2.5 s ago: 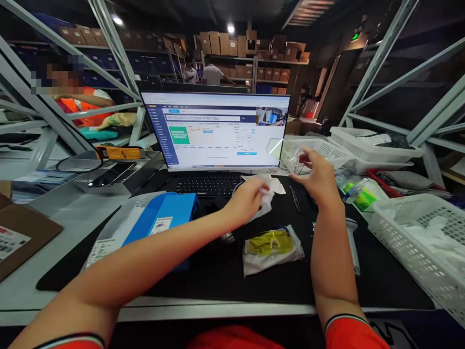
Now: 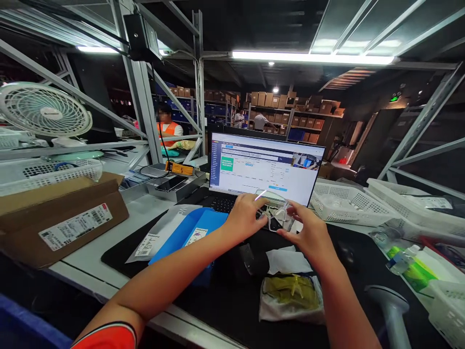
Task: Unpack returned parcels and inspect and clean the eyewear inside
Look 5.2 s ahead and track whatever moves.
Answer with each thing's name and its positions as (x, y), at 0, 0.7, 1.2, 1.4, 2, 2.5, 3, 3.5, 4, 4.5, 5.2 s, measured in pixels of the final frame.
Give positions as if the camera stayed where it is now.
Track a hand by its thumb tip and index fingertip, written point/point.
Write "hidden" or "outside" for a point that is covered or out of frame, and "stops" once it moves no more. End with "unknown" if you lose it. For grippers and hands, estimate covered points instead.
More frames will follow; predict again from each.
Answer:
clear-framed sports glasses: (278, 211) (272, 214) (273, 219) (276, 219) (274, 221) (268, 223) (271, 229) (272, 231) (270, 227) stops
left hand: (264, 215)/(271, 202) (262, 218)/(257, 185) (261, 225)/(259, 187) (260, 226)/(264, 189) (261, 230)/(269, 192) (260, 239)/(267, 212) (263, 246)/(272, 220) (263, 242)/(275, 222) (264, 241)/(275, 210) (263, 248)/(284, 235) (266, 241)/(271, 215)
right hand: (281, 229)/(286, 201) (280, 231)/(282, 209) (282, 236)/(280, 214) (282, 237)/(281, 213) (279, 243)/(279, 212) (273, 248)/(273, 214) (278, 232)/(273, 219) (282, 235)/(277, 225) (278, 233)/(275, 222) (277, 247)/(275, 234) (279, 228)/(276, 214)

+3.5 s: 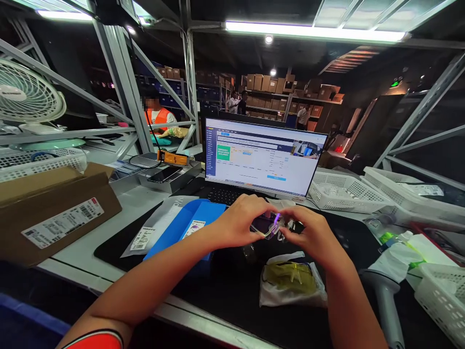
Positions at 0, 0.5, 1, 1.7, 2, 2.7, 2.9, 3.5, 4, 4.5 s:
clear-framed sports glasses: (273, 224) (271, 219) (273, 219) (270, 220) (268, 221) (287, 206) (288, 205) (291, 208) stops
left hand: (264, 235)/(276, 215) (265, 234)/(277, 203) (265, 242)/(288, 230) (267, 234)/(273, 208) (264, 232)/(271, 210) (270, 267)/(280, 255) (284, 257)/(294, 250) (287, 215)/(294, 199) (281, 213)/(282, 195) (284, 216)/(290, 207)
right hand: (283, 227)/(278, 217) (279, 225)/(276, 214) (278, 240)/(276, 227) (281, 221)/(277, 206) (278, 219)/(273, 209) (299, 208)/(296, 199) (303, 207)/(301, 198) (299, 210)/(292, 194) (304, 217)/(301, 192) (298, 213)/(296, 200)

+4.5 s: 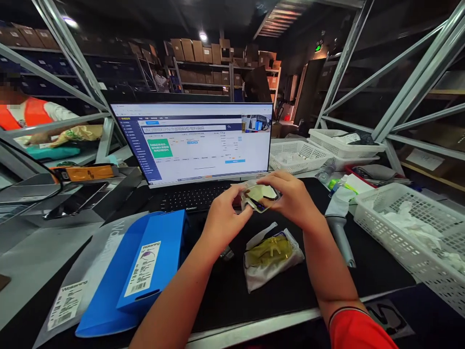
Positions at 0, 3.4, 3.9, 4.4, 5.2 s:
clear-framed sports glasses: (256, 195) (245, 187) (241, 189) (238, 185) (229, 180)
white protective lens sheet: (339, 203) (351, 180) (333, 190) (310, 202) (258, 227)
left hand: (248, 205)/(252, 192) (232, 195)/(234, 177) (231, 193)/(233, 178) (226, 193)/(228, 180) (218, 191)/(219, 179)
right hand: (262, 196)/(256, 184) (328, 193)/(334, 188) unknown

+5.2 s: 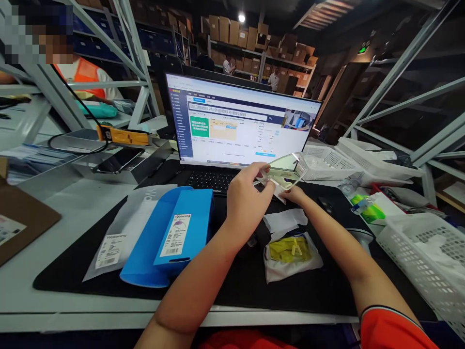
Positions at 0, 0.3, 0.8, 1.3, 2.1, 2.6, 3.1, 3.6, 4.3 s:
clear-framed sports glasses: (282, 173) (281, 175) (286, 176) (296, 184) (293, 179) (299, 187) (303, 184) (309, 187) (307, 188)
light grey cleaning cloth: (279, 187) (280, 188) (294, 188) (350, 181) (357, 196) (326, 192) (339, 189) (362, 192) (354, 204)
left hand: (268, 181)/(271, 169) (267, 181)/(271, 169) (270, 184)/(275, 171) (278, 188)/(285, 175) (281, 188)/(284, 172) (290, 200)/(296, 184) (288, 198)/(299, 182) (291, 201)/(305, 183) (291, 200)/(305, 182)

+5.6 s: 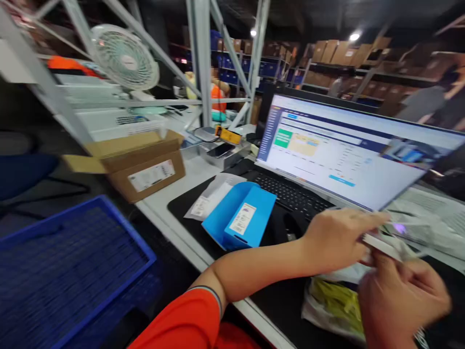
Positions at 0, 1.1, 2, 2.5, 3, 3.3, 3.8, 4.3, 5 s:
clear-framed sports glasses: (389, 238) (388, 259) (378, 267) (386, 272) (391, 274) (389, 273) (383, 269) (384, 264) (390, 249)
light grey cleaning cloth: (392, 247) (432, 266) (410, 289) (431, 305) (449, 299) (461, 295) (418, 298) (417, 286) outside
left hand: (362, 236)/(389, 217) (352, 237)/(380, 227) (360, 249)/(381, 251) (359, 248)/(383, 248) (358, 246)/(381, 245) (355, 244)/(380, 246) (356, 245)/(377, 246) (355, 241)/(377, 240) (349, 226)/(375, 224)
right hand: (378, 243)/(402, 281) (454, 294)/outside (401, 284)/(456, 303) (436, 311)/outside unknown

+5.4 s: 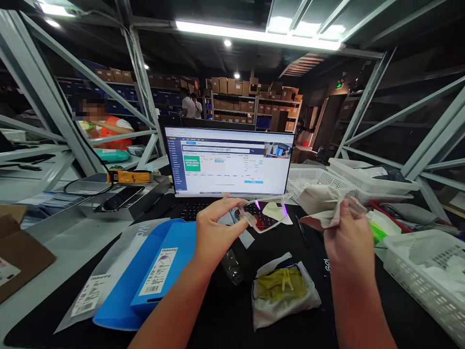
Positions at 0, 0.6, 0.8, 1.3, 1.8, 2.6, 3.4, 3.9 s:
clear-framed sports glasses: (263, 214) (273, 220) (270, 216) (274, 218) (274, 216) (271, 217) (283, 218) (272, 238)
light grey cleaning cloth: (323, 206) (287, 216) (268, 226) (270, 226) (270, 227) (281, 222) (300, 213) (270, 263)
left hand: (242, 214)/(248, 204) (258, 223)/(264, 214) (251, 222)/(259, 210) (252, 225)/(259, 210) (255, 221)/(260, 210) (259, 223)/(263, 213) (277, 243)/(276, 205) (271, 253)/(298, 234)
right hand: (339, 197)/(339, 200) (290, 207)/(292, 213) (271, 217)/(286, 234) (264, 227)/(284, 249) (274, 219)/(284, 239) (284, 210)/(290, 218) (300, 202)/(310, 213) (262, 256)/(280, 251)

